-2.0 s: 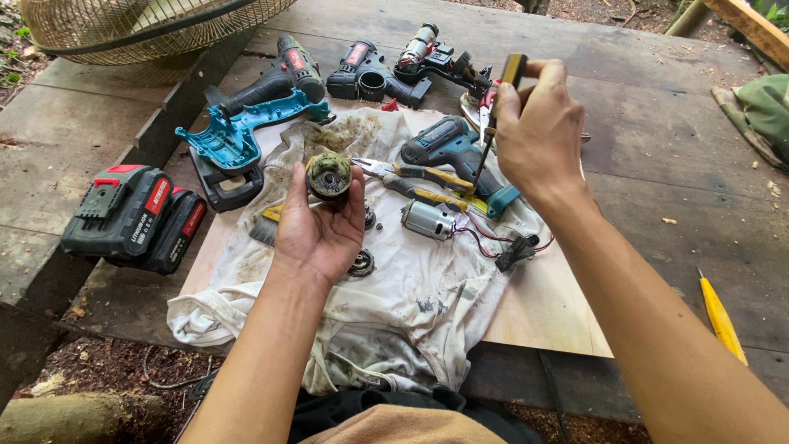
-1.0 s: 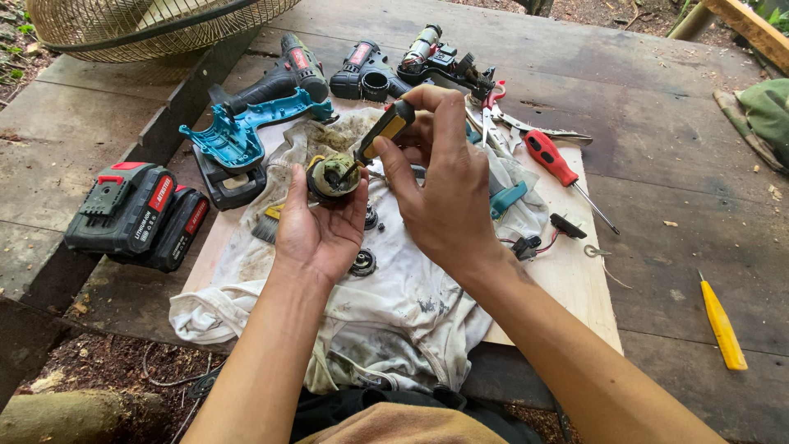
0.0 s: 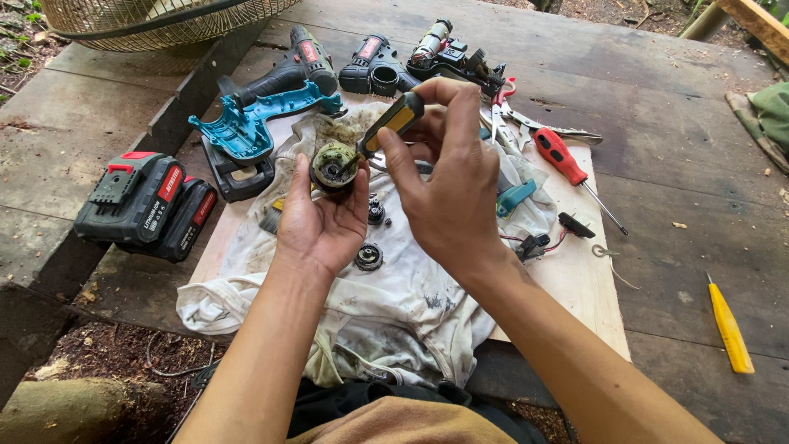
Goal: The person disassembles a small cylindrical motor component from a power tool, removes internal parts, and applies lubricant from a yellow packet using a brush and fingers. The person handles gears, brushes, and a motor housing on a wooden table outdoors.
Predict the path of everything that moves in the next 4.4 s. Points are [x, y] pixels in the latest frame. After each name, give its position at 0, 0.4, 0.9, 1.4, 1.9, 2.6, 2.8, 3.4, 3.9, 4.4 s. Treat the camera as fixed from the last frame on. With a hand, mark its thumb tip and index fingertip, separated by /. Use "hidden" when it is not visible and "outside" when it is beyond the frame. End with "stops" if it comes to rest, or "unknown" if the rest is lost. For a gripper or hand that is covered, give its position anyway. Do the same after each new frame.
right hand: [384, 129]/[420, 96] [385, 126]/[421, 100] [376, 130]/[411, 99] [378, 128]/[416, 97] [374, 133]/[412, 100] [364, 133]/[402, 92] [364, 135]/[401, 94] [378, 132]/[412, 101] [372, 131]/[408, 100] [382, 126]/[419, 97]

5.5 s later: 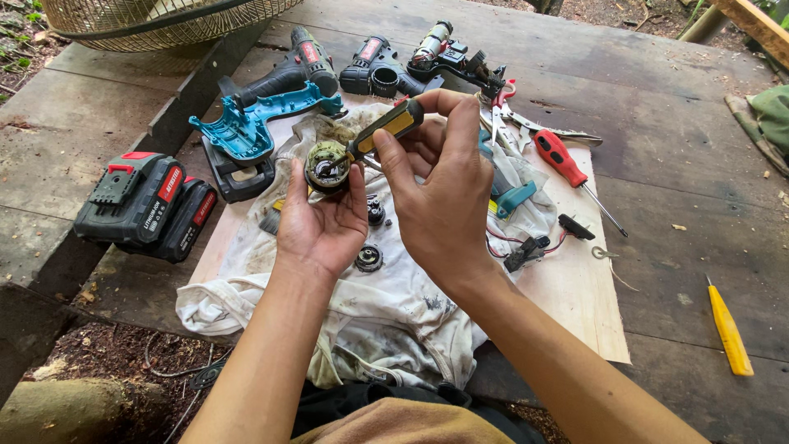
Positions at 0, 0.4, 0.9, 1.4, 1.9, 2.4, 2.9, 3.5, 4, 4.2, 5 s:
cylindrical drill gearbox housing: [328, 166] [327, 168] [329, 167] [325, 165] [332, 170] [313, 183] [329, 201] [327, 212] [328, 218] [328, 212] [336, 212]
black and yellow screwdriver: [380, 132] [380, 130] [378, 130] [420, 111] [397, 169] [375, 184] [375, 190] [379, 205] stops
left hand: [291, 157]/[333, 154] [290, 159]/[336, 153] [293, 158]/[337, 152] [283, 149]/[339, 151] [294, 142]/[346, 156] [302, 151]/[353, 181] [328, 162]/[339, 197] [334, 176]/[334, 213] [338, 181]/[308, 211] [334, 176]/[305, 202] [344, 178]/[311, 200]
right hand: [382, 131]/[419, 107] [384, 129]/[422, 102] [382, 130]/[419, 107] [456, 100]/[478, 95] [408, 171]/[426, 174] [387, 202]/[407, 184] [391, 203]/[407, 201] [459, 185]/[463, 172] [442, 179]/[458, 175] [437, 180]/[454, 171] [476, 192]/[468, 178]

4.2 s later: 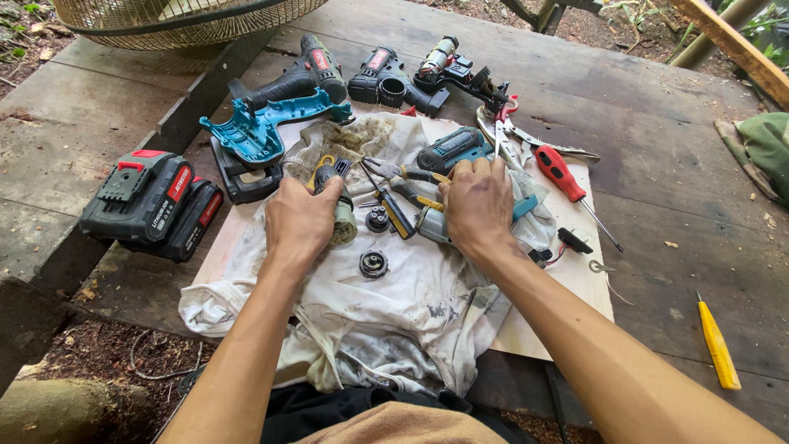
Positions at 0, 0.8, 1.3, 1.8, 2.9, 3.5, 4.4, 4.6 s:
cylindrical drill gearbox housing: [340, 215] [350, 214] [350, 215] [341, 195] stops
yellow lubricant packet: hidden hidden hidden [466, 171] [406, 188] [413, 182] [389, 170] [388, 168]
red-handled scissors: [501, 126] [501, 126] [501, 126] [501, 126] [501, 126] [490, 125] [432, 113] [441, 135]
left hand: [339, 179]/[308, 204] [349, 181]/[315, 202] [349, 186]/[325, 221] [319, 172]/[311, 183] [408, 183]/[401, 186] [414, 177]/[408, 182] [391, 167]/[385, 166] [391, 160]/[385, 157]
right hand: [440, 186]/[457, 179] [478, 200]/[470, 186] [487, 196]/[489, 196] [479, 160]/[482, 168] [442, 160]/[440, 166] [486, 151]/[480, 174] [462, 142]/[468, 149] [452, 131]/[456, 136]

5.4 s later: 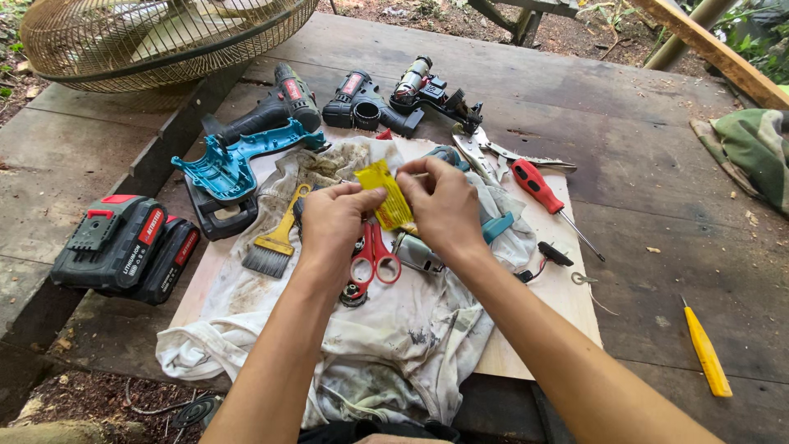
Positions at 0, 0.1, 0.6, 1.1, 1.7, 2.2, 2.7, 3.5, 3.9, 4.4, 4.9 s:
yellow lubricant packet: [385, 195] [371, 190] [359, 180] [356, 178] [342, 193] [355, 199] [366, 199] [367, 202] [362, 209] [360, 201] [355, 201]
red-handled scissors: [372, 247] [372, 247] [365, 242] [365, 232] [376, 182] [389, 168] [406, 150] [417, 150] [410, 152] [415, 150] [410, 154]
left hand: [381, 191]/[381, 193] [369, 185]/[369, 184] [351, 175]/[347, 173] [347, 173]/[346, 172] [330, 148]/[344, 159] [348, 159]/[360, 163] [367, 176]/[372, 172] [370, 180]/[373, 178] [365, 182]/[368, 185] [362, 182]/[357, 167] [361, 176]/[363, 180]
right hand: [404, 179]/[407, 176] [393, 191]/[395, 188] [362, 230]/[380, 220] [372, 245]/[371, 217] [390, 208]/[377, 178] [385, 205]/[384, 180] [383, 177]/[386, 170] [380, 190]/[392, 170] [375, 192]/[387, 172] stops

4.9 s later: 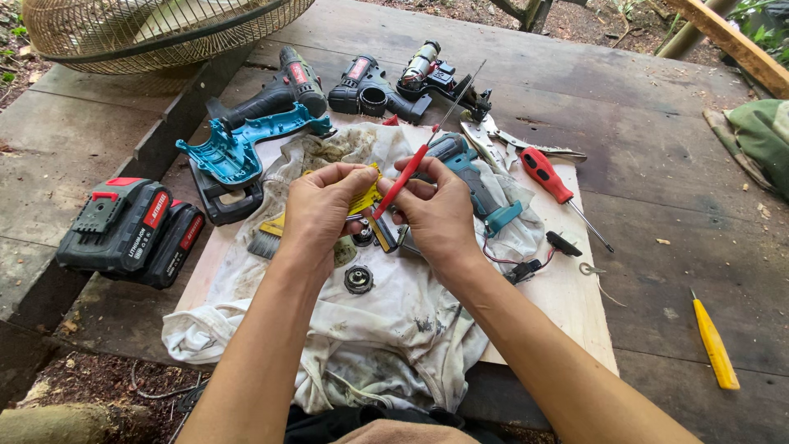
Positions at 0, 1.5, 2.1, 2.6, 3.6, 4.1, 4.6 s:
yellow lubricant packet: [366, 195] [322, 191] [323, 193] [325, 195] stops
red-handled scissors: [423, 148] [365, 209] [367, 210] [368, 206] [372, 202] [374, 204] [374, 197]
left hand: [373, 169]/[375, 173] [328, 172]/[329, 177] [332, 174]/[337, 179] [333, 176]/[338, 180] [337, 173]/[343, 178] stops
right hand: [384, 183]/[396, 168] [366, 247]/[377, 228] [370, 246]/[382, 236] [369, 245]/[384, 239] [374, 243]/[368, 221] [378, 248]/[382, 217] [382, 232]/[375, 217]

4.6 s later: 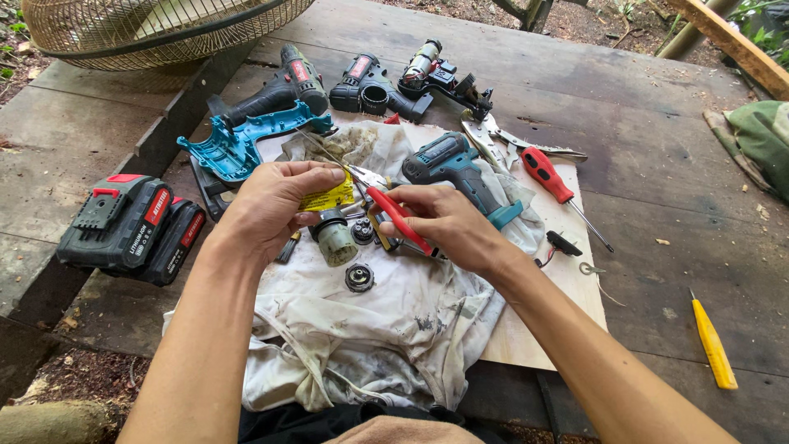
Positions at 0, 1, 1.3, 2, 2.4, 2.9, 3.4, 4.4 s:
yellow lubricant packet: [329, 192] [341, 188] [344, 188] [370, 189] [365, 191] [366, 196] [367, 196] [387, 190]
red-handled scissors: [374, 194] [421, 179] [425, 177] [470, 183] stops
left hand: [338, 173]/[346, 176] [338, 168]/[342, 166] [338, 172]/[347, 166] [368, 180]/[366, 167] [361, 188]/[353, 182] [362, 194]/[351, 189] [365, 195]/[355, 187] [308, 231]/[342, 213]
right hand: [382, 229]/[375, 214] [436, 205]/[459, 171] [444, 208]/[441, 204] [373, 178]/[375, 176] [366, 179]/[361, 173] [365, 189]/[362, 182] [370, 189]/[366, 180] [385, 171]/[379, 173]

